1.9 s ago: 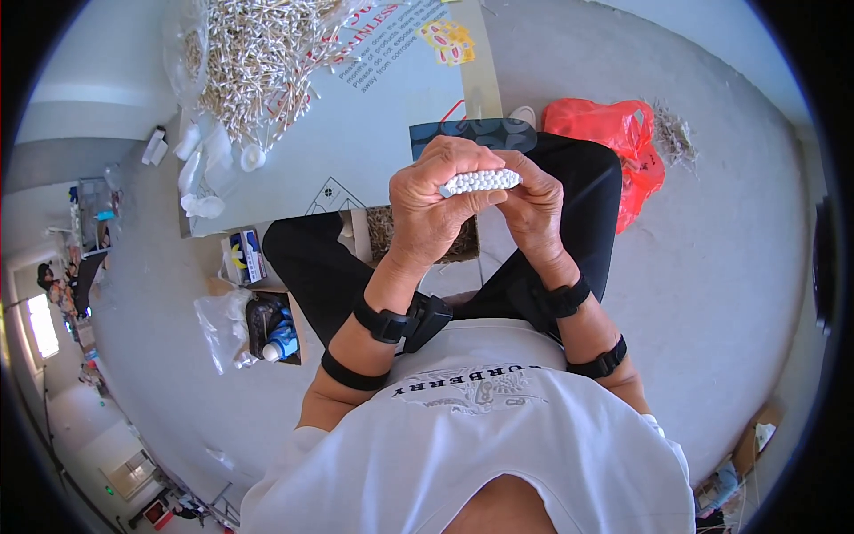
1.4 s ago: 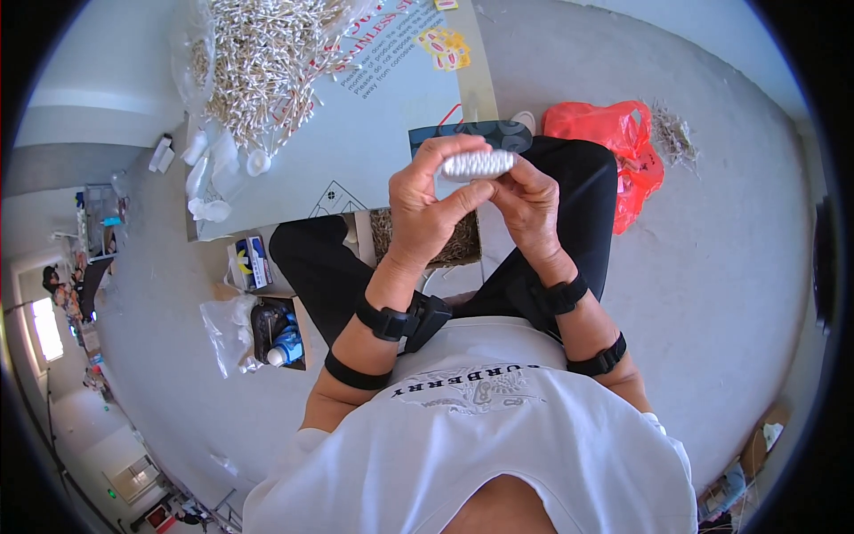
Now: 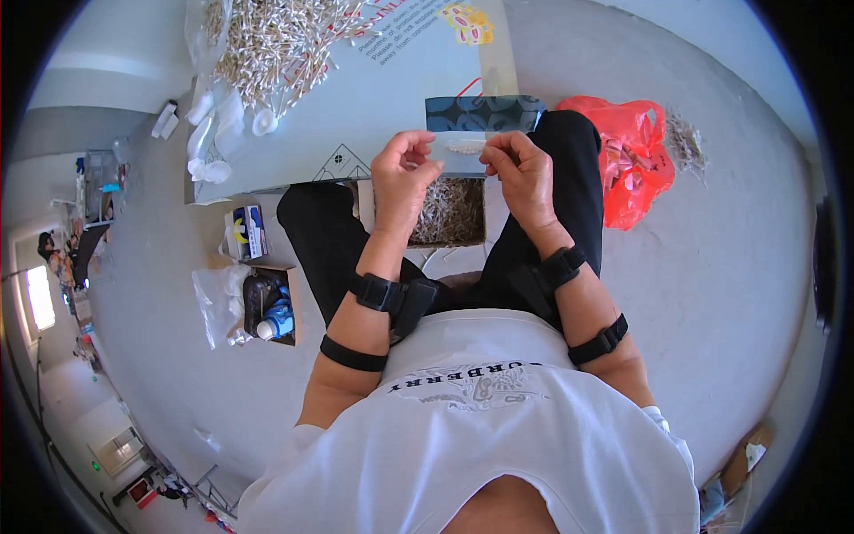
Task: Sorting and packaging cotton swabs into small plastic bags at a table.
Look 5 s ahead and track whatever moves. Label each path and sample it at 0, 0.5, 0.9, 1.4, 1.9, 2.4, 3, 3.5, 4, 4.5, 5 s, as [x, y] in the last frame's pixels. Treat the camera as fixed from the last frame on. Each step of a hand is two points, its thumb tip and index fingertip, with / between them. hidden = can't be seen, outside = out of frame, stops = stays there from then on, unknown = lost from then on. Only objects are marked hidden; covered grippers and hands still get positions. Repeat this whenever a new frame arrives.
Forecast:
small clear plastic bag: [462, 148] [461, 139] [467, 135] [462, 136] [459, 124] [448, 137] [467, 157] [461, 165] stops
bundle of cotton swabs: [464, 146] [461, 139] [462, 138] [462, 136] [459, 123] [448, 130] [467, 155] stops
left hand: [440, 156]/[433, 145] [445, 144]/[446, 136] [462, 135]/[463, 131] [443, 135]/[444, 133] [410, 122]/[422, 149] [451, 144]/[451, 130] [472, 165]/[465, 140] [485, 178]/[474, 153] [484, 177]/[472, 157] [483, 178]/[473, 153] [479, 176]/[474, 149]
right hand: [487, 148]/[488, 150] [482, 146]/[485, 139] [477, 135]/[478, 131] [478, 135]/[481, 133] [489, 130]/[488, 123] [474, 144]/[478, 123] [481, 166]/[483, 145] [476, 174]/[479, 152] stops

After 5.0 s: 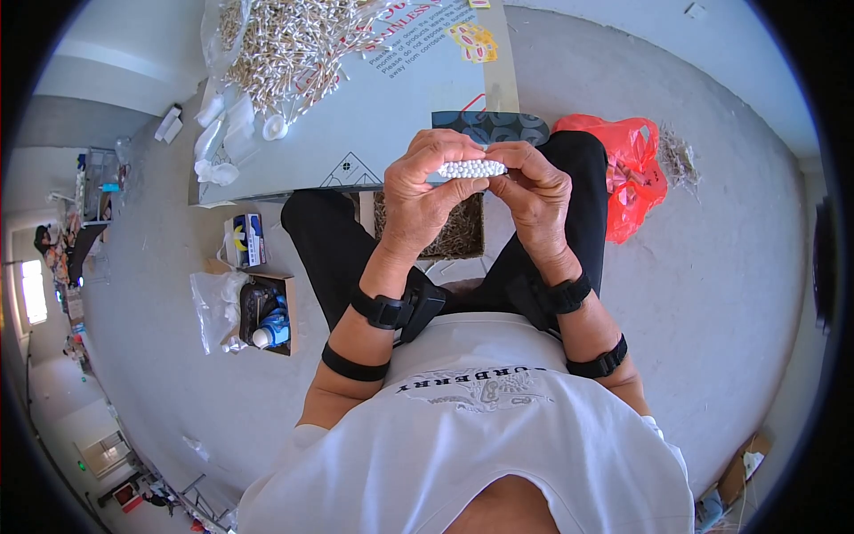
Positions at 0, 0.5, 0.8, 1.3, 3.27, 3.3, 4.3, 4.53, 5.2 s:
small clear plastic bag: [470, 170] [465, 171] [465, 170] [487, 151] [475, 165] [475, 165] [477, 159] [477, 157] [481, 136]
bundle of cotton swabs: [471, 168] [466, 169] [468, 168] [493, 145] [475, 165] [475, 165] [477, 159] [477, 157] [483, 133]
yellow paper label: hidden hidden hidden [497, 143] hidden hidden hidden hidden [487, 129]
left hand: [484, 183]/[480, 157] [488, 181]/[478, 163] [486, 182]/[479, 160] [457, 160]/[457, 163] [473, 169]/[472, 149] [473, 169]/[472, 149] [481, 167]/[474, 148] [482, 166]/[474, 146] [452, 137]/[451, 140]
right hand: [481, 181]/[485, 159] [477, 182]/[482, 163] [477, 180]/[482, 161] [516, 145]/[514, 153] [489, 172]/[481, 151] [489, 172]/[482, 151] [485, 169]/[485, 151] [485, 168]/[487, 149] [488, 159]/[497, 155]

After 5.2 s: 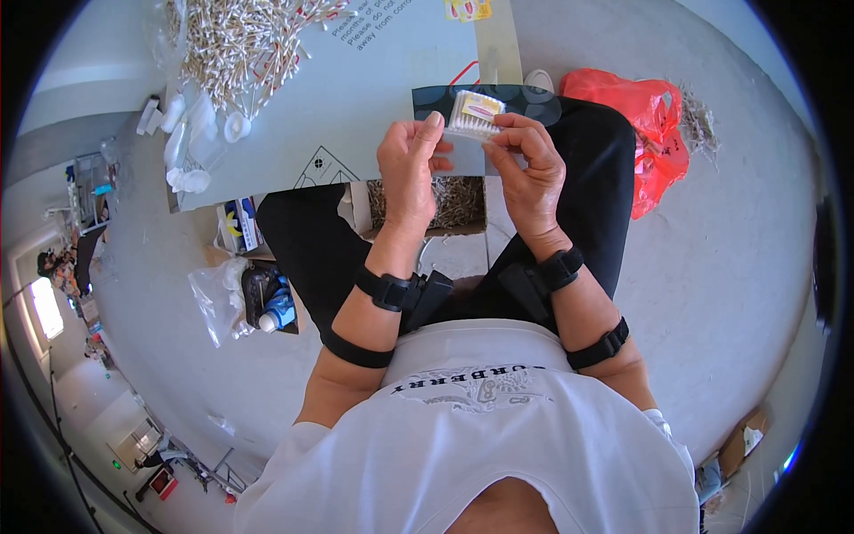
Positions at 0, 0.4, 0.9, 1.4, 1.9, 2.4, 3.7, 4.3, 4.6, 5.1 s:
small clear plastic bag: [474, 119] [475, 123] [464, 116] [468, 122] [466, 123] [463, 123] [477, 100] [412, 61] [387, 61] [380, 58]
bundle of cotton swabs: [476, 115] [480, 118] [468, 112] [471, 115] [468, 121] [466, 121] [484, 98] [409, 59] [382, 60] [373, 58]
yellow paper label: [480, 109] [484, 114] [478, 114] hidden hidden hidden [494, 99] [406, 55] [386, 62] [377, 61]
left hand: [437, 122]/[437, 123] [457, 136]/[457, 145] [451, 138]/[447, 146] [464, 122]/[458, 138] [444, 124]/[439, 132] [449, 119]/[442, 110] [467, 121]/[455, 116] [405, 69]/[404, 48] [375, 57]/[379, 44] [361, 45]/[365, 36]
right hand: [483, 146]/[494, 142] [477, 154]/[483, 149] [460, 153]/[464, 140] [471, 137]/[469, 137] [487, 124]/[489, 131] [478, 124]/[478, 132] [518, 74]/[497, 90] [408, 57]/[417, 47] [408, 48]/[408, 45] [397, 37]/[395, 33]

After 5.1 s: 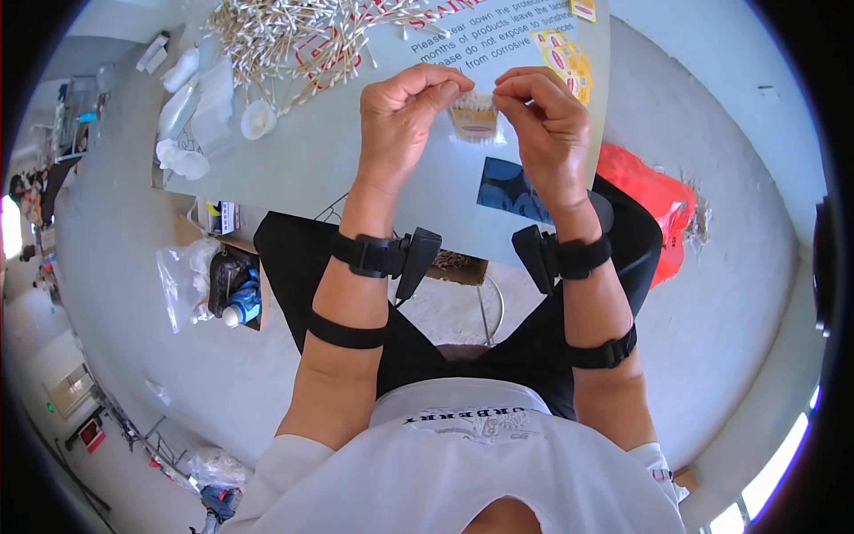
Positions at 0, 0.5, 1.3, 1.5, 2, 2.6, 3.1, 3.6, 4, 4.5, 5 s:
small clear plastic bag: [475, 115] [469, 110] [470, 104] [481, 96] [484, 114] [489, 123] [526, 121] [550, 149] [572, 227] [588, 258] [592, 264]
bundle of cotton swabs: [475, 119] [467, 111] [467, 107] [474, 99] [474, 116] [473, 124] [438, 118] [424, 111] stops
yellow paper label: [475, 121] [471, 117] [466, 110] [474, 99] [469, 116] [469, 122] [436, 117] [429, 106] stops
left hand: [459, 89]/[468, 81] [462, 93]/[459, 89] [447, 71]/[459, 71] [402, 82]/[432, 89] [425, 83]/[451, 107] [438, 88]/[451, 114] [414, 82]/[407, 108] [492, 121]/[483, 135] [565, 219]/[553, 228] [603, 268]/[587, 273] [595, 266]/[587, 275]
right hand: [503, 100]/[504, 95] [499, 107]/[504, 103] [486, 92]/[491, 96] [516, 83]/[511, 92] [506, 82]/[503, 109] [510, 89]/[513, 111] [572, 89]/[557, 102] [604, 125]/[577, 136] [601, 224]/[621, 211] [587, 288]/[585, 277] [591, 277]/[585, 283]

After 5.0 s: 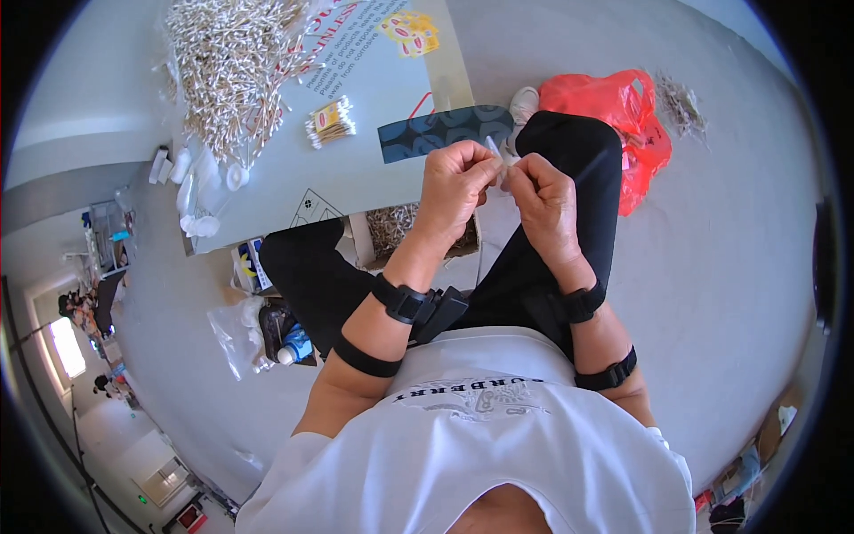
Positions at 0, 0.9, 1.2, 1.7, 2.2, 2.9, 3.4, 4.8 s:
small clear plastic bag: [499, 160] [521, 152] [531, 144] [544, 130] [534, 100] [532, 110] [516, 108] [432, 118]
left hand: [499, 159]/[497, 171] [481, 165]/[481, 163] [498, 155]/[505, 120] [505, 137]/[510, 129] [509, 93]/[508, 88] [502, 104]/[502, 101] [472, 96]/[473, 92] [330, 115]/[326, 105]
right hand: [509, 173]/[511, 183] [523, 170]/[525, 174] [519, 171]/[530, 172] [517, 166]/[527, 168] [534, 136]/[522, 146] [522, 130]/[524, 135] [495, 135]/[500, 138] [411, 146]/[426, 153]

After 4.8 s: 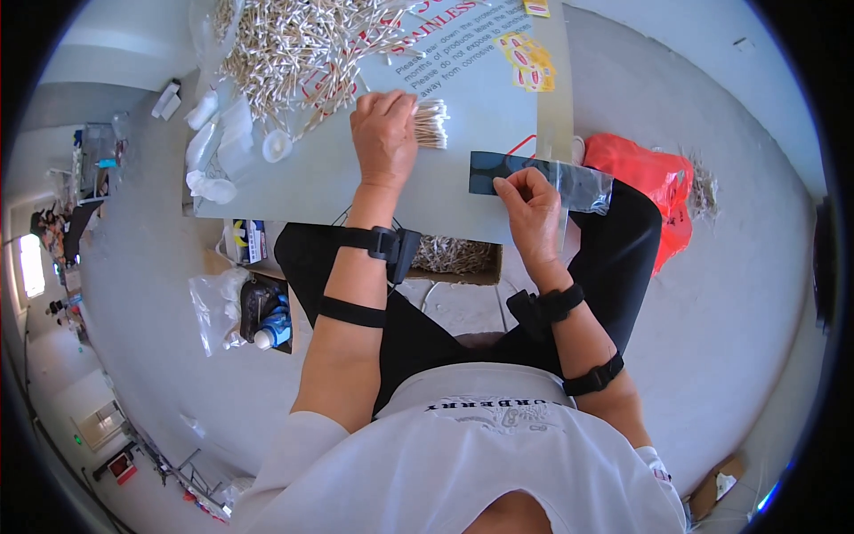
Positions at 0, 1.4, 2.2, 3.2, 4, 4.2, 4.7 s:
bundle of cotton swabs: [423, 124] [434, 141] [439, 160] [449, 156] [455, 155] [452, 172] [452, 170]
left hand: [413, 112]/[414, 100] [431, 154]/[428, 140] [420, 132]/[432, 110] [471, 184]/[436, 132] [464, 183]/[437, 130] [446, 189]/[438, 152] [436, 172]/[434, 162]
right hand: [497, 179]/[508, 191] [435, 101]/[433, 96] [455, 175]/[449, 153] [486, 154]/[484, 131] [475, 149]/[473, 145] [482, 166]/[479, 158] [476, 177]/[474, 162]

